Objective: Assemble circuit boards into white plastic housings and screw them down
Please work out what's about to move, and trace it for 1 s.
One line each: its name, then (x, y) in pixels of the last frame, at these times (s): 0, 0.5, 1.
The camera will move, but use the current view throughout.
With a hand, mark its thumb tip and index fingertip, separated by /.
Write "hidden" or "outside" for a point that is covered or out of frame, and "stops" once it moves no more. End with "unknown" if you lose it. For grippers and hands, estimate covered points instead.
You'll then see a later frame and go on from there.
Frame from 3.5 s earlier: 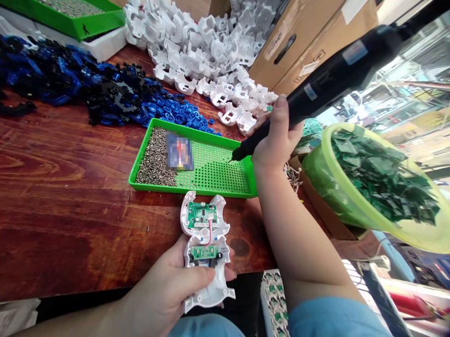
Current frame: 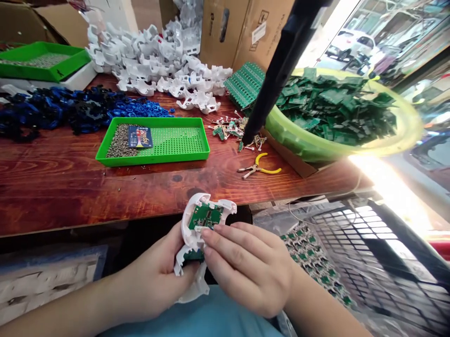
white plastic housing with circuit boards: (199, 242) (204, 234) (204, 234)
left hand: (203, 258)/(211, 214) (200, 253)/(219, 232) (199, 252)/(216, 227)
right hand: (216, 267)/(206, 255) (223, 246)/(209, 240) (222, 242)/(212, 236)

